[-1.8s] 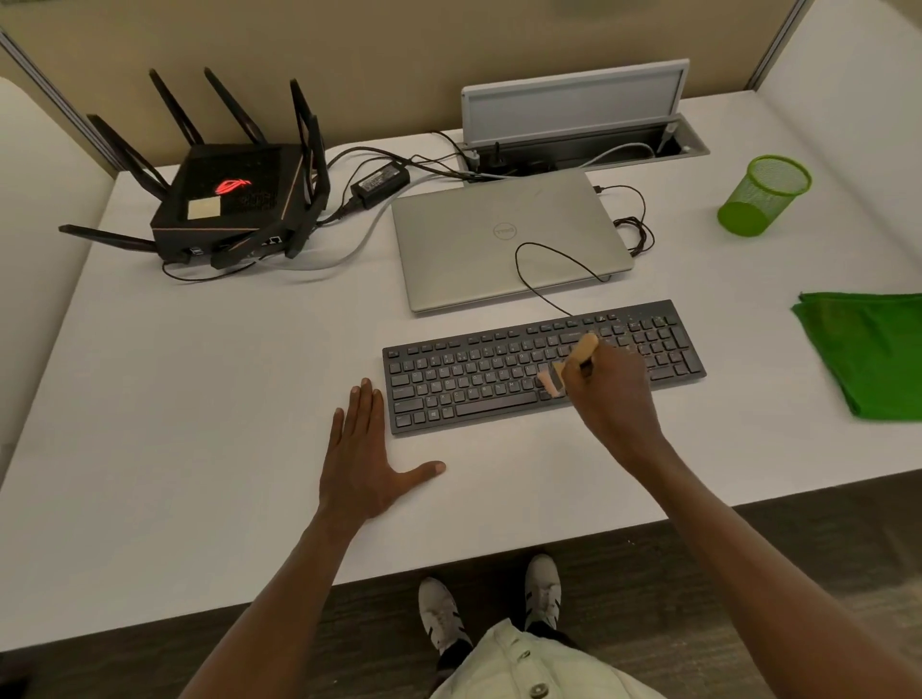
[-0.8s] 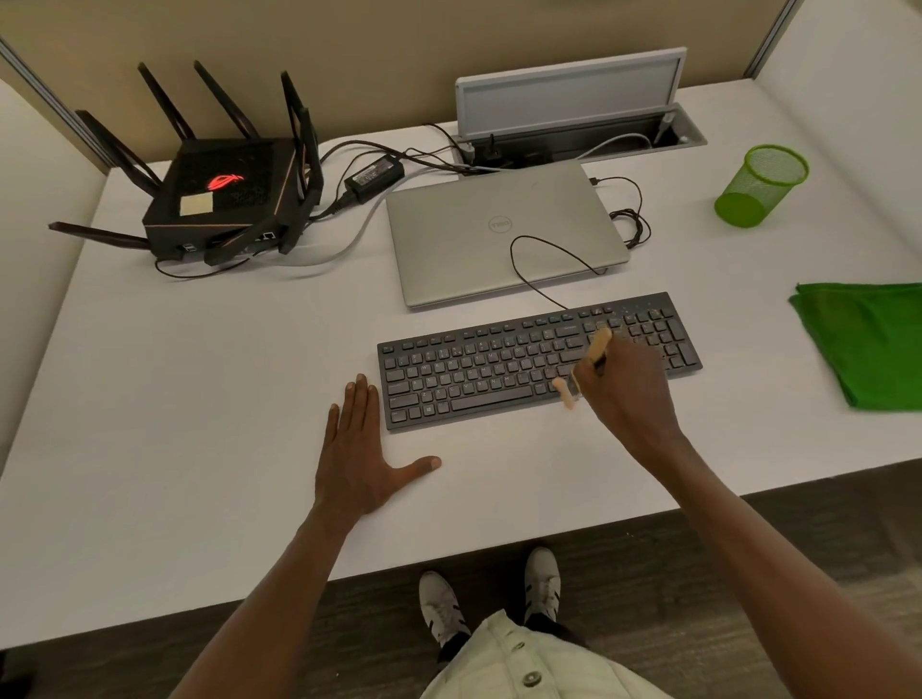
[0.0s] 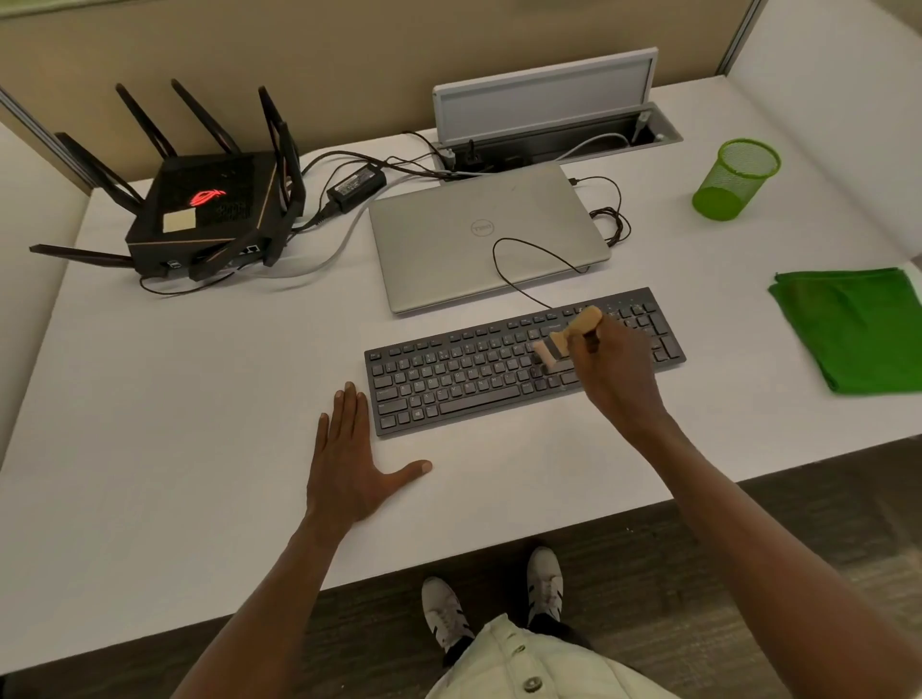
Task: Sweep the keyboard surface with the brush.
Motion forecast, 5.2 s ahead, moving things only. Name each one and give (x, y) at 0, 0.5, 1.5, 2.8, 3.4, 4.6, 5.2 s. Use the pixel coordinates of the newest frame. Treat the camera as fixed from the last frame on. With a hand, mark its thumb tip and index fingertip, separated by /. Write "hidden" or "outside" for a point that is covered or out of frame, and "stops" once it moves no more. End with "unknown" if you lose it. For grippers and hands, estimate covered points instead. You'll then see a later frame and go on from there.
small wooden-handled brush: (566, 337) (556, 359) (579, 351) (602, 368) (591, 378) (608, 373) (595, 383)
left hand: (427, 460)/(357, 391) (428, 460)/(357, 391) (429, 459)/(357, 390) (429, 460)/(358, 391) (428, 460)/(359, 390) (531, 503)/(467, 423) (524, 496)/(470, 425)
right hand: (578, 326)/(576, 349) (567, 350)/(558, 359) (597, 340)/(596, 359) (616, 366)/(607, 365) (605, 378)/(595, 375) (623, 375)/(611, 369) (607, 385)/(601, 381)

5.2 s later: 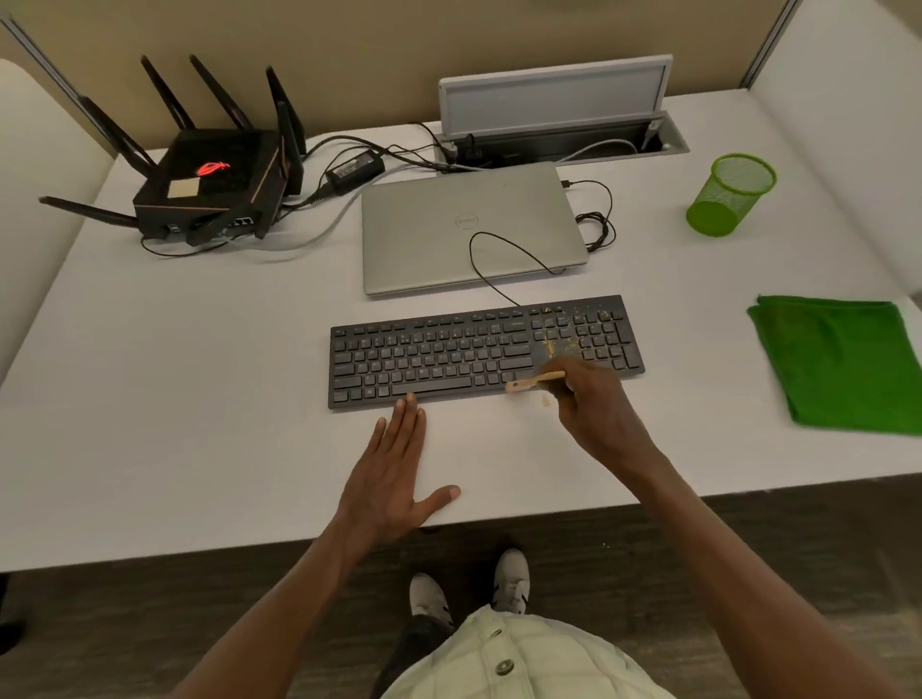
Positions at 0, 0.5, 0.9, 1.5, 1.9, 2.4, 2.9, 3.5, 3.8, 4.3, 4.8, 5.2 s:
small wooden-handled brush: (536, 380) (546, 373) (546, 364) (578, 330) (544, 283) (547, 285) (568, 283) (562, 273) (567, 274) (571, 275) (591, 269) (599, 268)
left hand: (456, 483)/(418, 409) (457, 484)/(417, 409) (458, 481)/(443, 416) stops
right hand: (548, 384)/(541, 379) (561, 377)/(551, 374) (558, 365)/(552, 360) (592, 326)/(587, 334) (557, 280)/(553, 291) (561, 274)/(560, 289) (581, 272)/(581, 288) (571, 265)/(574, 278) (576, 265)/(581, 276) (583, 269)/(585, 278) (602, 264)/(603, 278) (610, 264)/(610, 277)

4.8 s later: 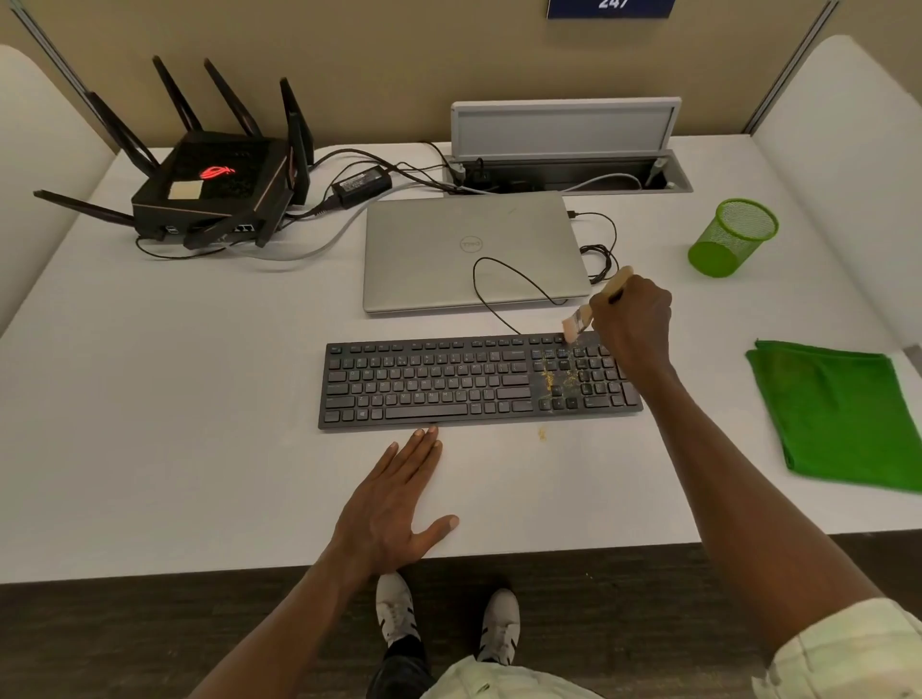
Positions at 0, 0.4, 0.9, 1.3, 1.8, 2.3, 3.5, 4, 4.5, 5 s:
small wooden-handled brush: (595, 304) (603, 303) (615, 309) (613, 308) (625, 309) (620, 303) (566, 329) (562, 328) (563, 334) (572, 329)
right hand: (606, 300)/(607, 314) (614, 300)/(614, 313) (624, 304)/(626, 316) (625, 302)/(628, 317) (633, 307)/(635, 320) (635, 290)/(633, 315) (578, 322)/(585, 330) (582, 310)/(583, 335) (583, 324)/(571, 334) (598, 318)/(580, 326)

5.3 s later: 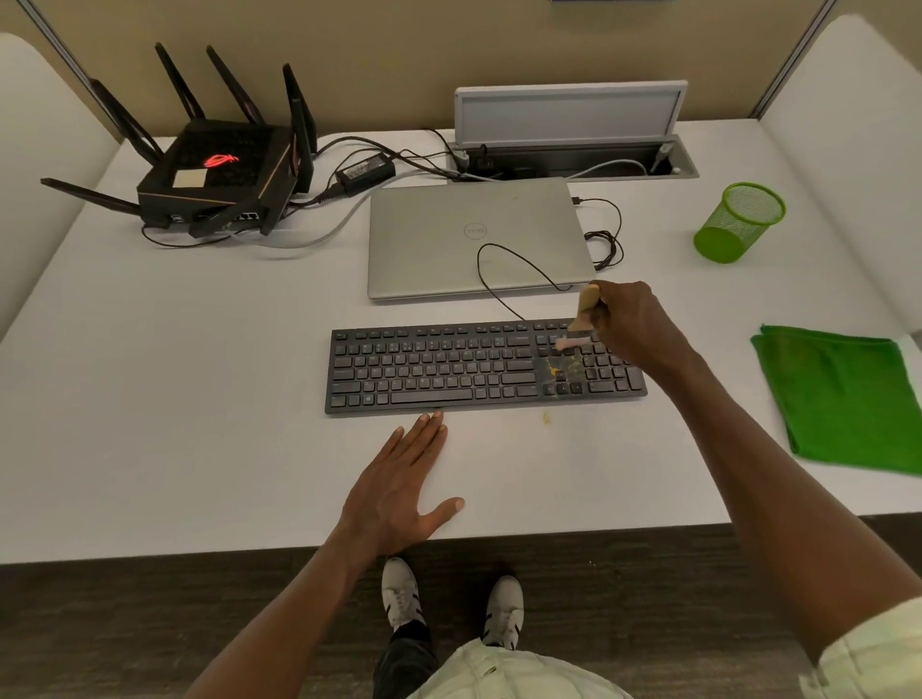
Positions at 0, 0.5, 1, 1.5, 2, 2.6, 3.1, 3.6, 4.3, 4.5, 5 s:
small wooden-handled brush: (581, 319) (577, 308) (581, 325) (596, 307) (609, 295) (589, 311) (585, 329) (561, 332) (588, 336) (572, 333) (587, 337)
right hand: (606, 309)/(591, 317) (591, 301)/(590, 312) (593, 319)/(603, 326) (609, 300)/(611, 307) (625, 286)/(629, 301) (608, 296)/(610, 316) (607, 320)/(596, 332) (580, 320)/(576, 338) (606, 323)/(607, 345) (588, 321)/(590, 342) (607, 328)/(595, 339)

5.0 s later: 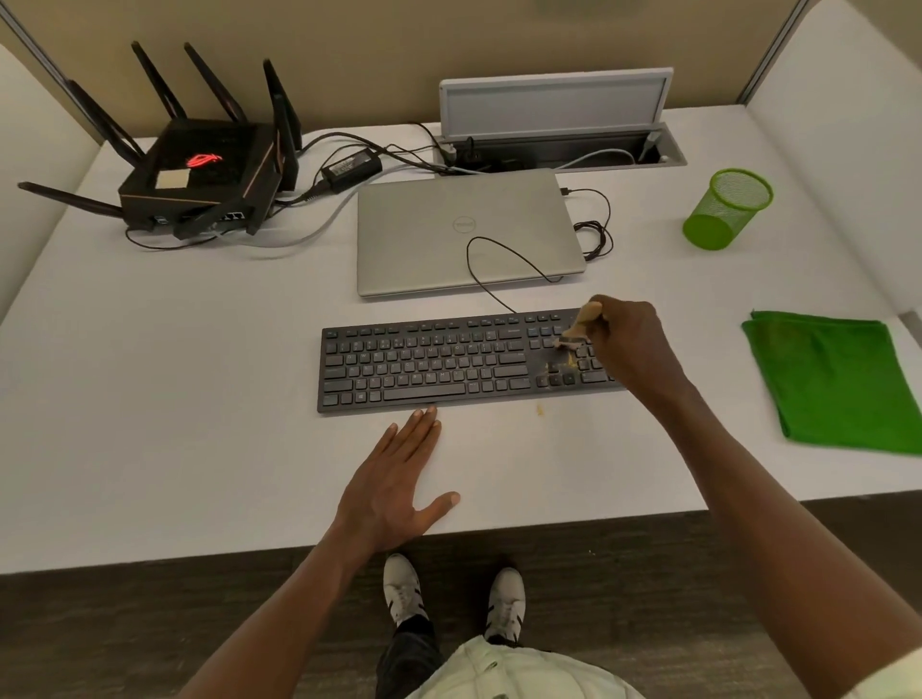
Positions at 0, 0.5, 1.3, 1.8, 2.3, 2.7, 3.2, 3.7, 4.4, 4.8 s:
small wooden-handled brush: (578, 327) (580, 343) (594, 338) (603, 343) (557, 347) (556, 349) (558, 339) (561, 344) (571, 342) (567, 335)
right hand: (598, 318)/(585, 330) (598, 336)/(587, 344) (620, 339)/(606, 343) (628, 338)/(619, 350) (577, 340)/(563, 349) (571, 334)/(575, 359) (582, 319)/(582, 355) (584, 339)/(568, 341) (597, 334)/(579, 337) (590, 326)/(573, 330)

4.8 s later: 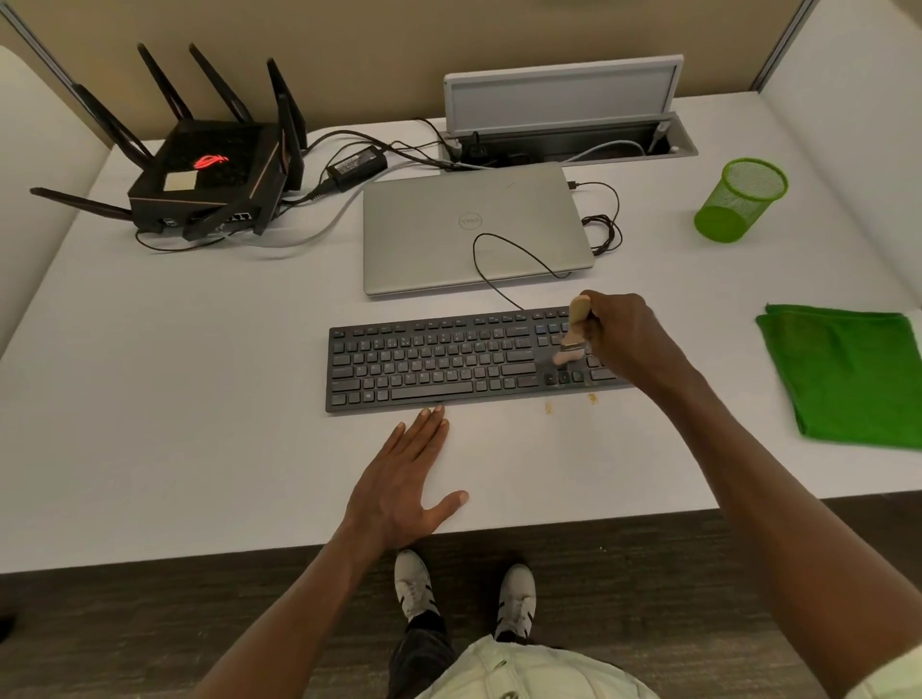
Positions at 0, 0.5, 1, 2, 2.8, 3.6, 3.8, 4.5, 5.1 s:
small wooden-handled brush: (575, 331) (586, 322) (577, 323) (580, 371) (595, 367) (595, 351) (600, 356) (622, 355) (621, 359)
right hand: (598, 322)/(582, 326) (607, 310)/(605, 321) (596, 305)/(598, 329) (600, 367)/(586, 370) (621, 362)/(602, 368) (615, 337)/(612, 357) (618, 344)/(617, 362) (638, 344)/(634, 364) (636, 345)/(640, 366)

